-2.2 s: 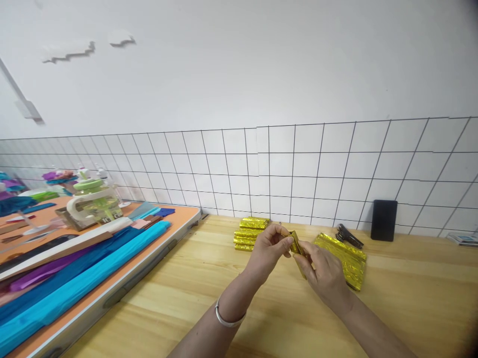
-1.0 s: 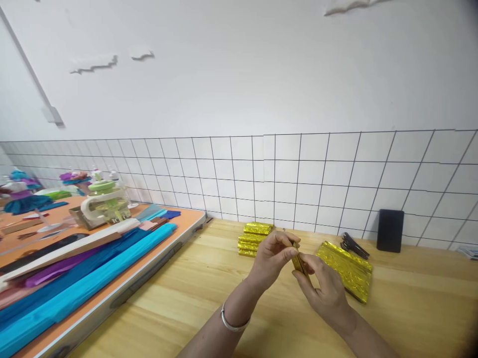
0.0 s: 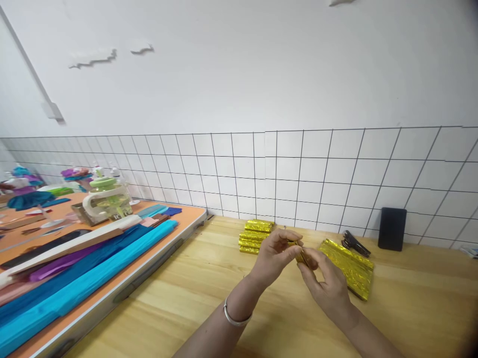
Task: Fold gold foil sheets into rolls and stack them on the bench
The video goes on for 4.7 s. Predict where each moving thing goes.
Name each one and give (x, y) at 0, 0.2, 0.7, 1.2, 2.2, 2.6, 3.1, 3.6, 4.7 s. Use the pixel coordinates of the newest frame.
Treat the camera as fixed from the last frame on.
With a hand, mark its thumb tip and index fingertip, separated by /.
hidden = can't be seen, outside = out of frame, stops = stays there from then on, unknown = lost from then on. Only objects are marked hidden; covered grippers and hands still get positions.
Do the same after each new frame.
folded gold foil strip: (304, 257) (296, 247) (301, 241) (304, 239) (309, 244) (307, 248) (307, 250) (308, 252) (305, 256)
left hand: (299, 248)/(296, 239) (281, 230)/(278, 224) (282, 233)/(278, 231) (287, 238)/(283, 233) (301, 249)/(298, 243) (307, 255)/(302, 248) (302, 250)/(301, 249) (303, 250)/(302, 251) (305, 249)/(303, 255)
right hand: (304, 266)/(303, 252) (304, 262)/(312, 242) (317, 254)/(323, 246) (321, 247)/(325, 243) (322, 247)/(325, 243) (316, 248)/(319, 246) (315, 248)/(316, 249) (317, 248)/(317, 252) (317, 249)/(316, 253)

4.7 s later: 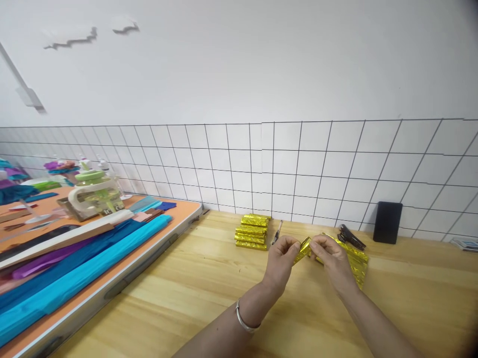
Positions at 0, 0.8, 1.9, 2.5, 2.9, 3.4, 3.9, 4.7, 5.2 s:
folded gold foil strip: (302, 251) (303, 249) (305, 246) (305, 246) (302, 243) (301, 244) (303, 244) (311, 247) (308, 254)
left hand: (302, 243)/(299, 249) (301, 246)/(300, 248) (303, 249)/(302, 245) (301, 251)/(301, 247) (299, 248)/(299, 244) (302, 252)/(300, 247) (303, 252)/(301, 250) (306, 258)/(307, 255) (310, 263)/(307, 261)

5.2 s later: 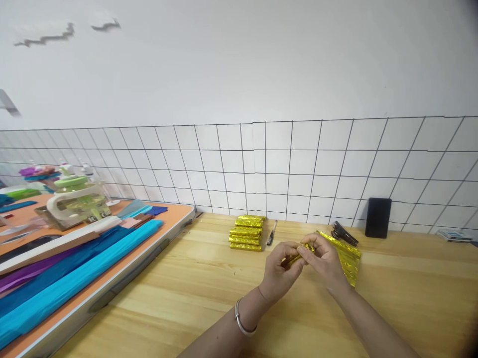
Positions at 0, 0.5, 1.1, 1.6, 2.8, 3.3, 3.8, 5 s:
left hand: (303, 262)/(300, 260) (300, 258)/(298, 257) (302, 257)/(298, 256) (296, 251)/(293, 246) (299, 256)/(295, 248) (296, 254)/(292, 246) (292, 252)/(290, 246) (289, 257)/(290, 245)
right hand: (301, 248)/(303, 244) (301, 249)/(301, 243) (302, 248)/(302, 245) (302, 249)/(304, 243) (302, 246)/(305, 246) (303, 253)/(305, 251) (298, 252)/(298, 239) (295, 258)/(292, 251)

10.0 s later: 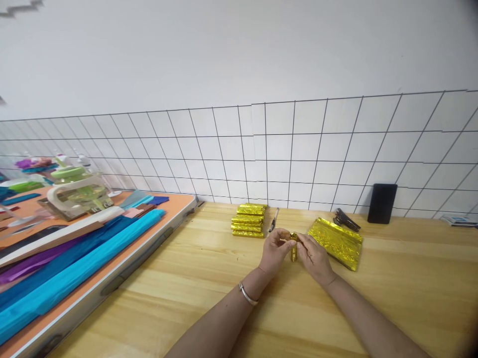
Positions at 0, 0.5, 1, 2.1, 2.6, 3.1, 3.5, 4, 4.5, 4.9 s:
folded gold foil strip: (294, 247) (294, 248) (291, 248) (286, 235) (284, 230) (288, 232) (291, 231) (284, 241) (287, 244) (288, 245)
left hand: (294, 242)/(289, 235) (295, 243)/(289, 238) (296, 242)/(290, 238) (281, 230)/(278, 224) (269, 225)/(267, 227) (272, 228)/(270, 233) (285, 246)/(282, 225) (296, 251)/(284, 248) (300, 256)/(298, 248) (300, 257)/(301, 249)
right hand: (300, 246)/(295, 234) (299, 246)/(295, 236) (297, 247)/(293, 240) (296, 245)/(296, 230) (296, 242)/(297, 237) (302, 238)/(301, 240) (302, 238)/(301, 239) (296, 245)/(295, 235) (289, 249)/(286, 239) (291, 247)/(290, 241)

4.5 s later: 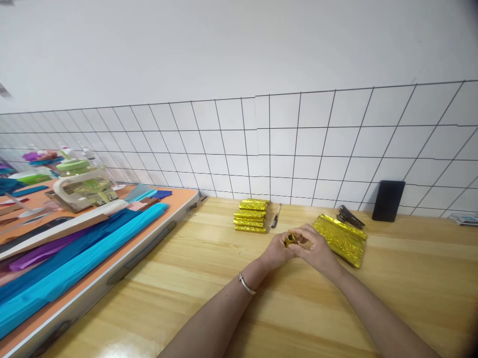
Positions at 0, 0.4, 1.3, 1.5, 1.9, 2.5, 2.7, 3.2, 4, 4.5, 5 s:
left hand: (303, 252)/(302, 244) (303, 253)/(304, 246) (304, 259)/(301, 254) (305, 261)/(303, 253) (287, 236)/(287, 229) (291, 236)/(291, 233) (292, 236)/(291, 233) (298, 244)/(297, 232) (296, 241)/(296, 229) (298, 242)/(294, 232) (297, 242)/(295, 234)
right hand: (293, 245)/(289, 235) (295, 243)/(293, 237) (294, 242)/(295, 239) (293, 242)/(294, 238) (296, 240)/(298, 235) stops

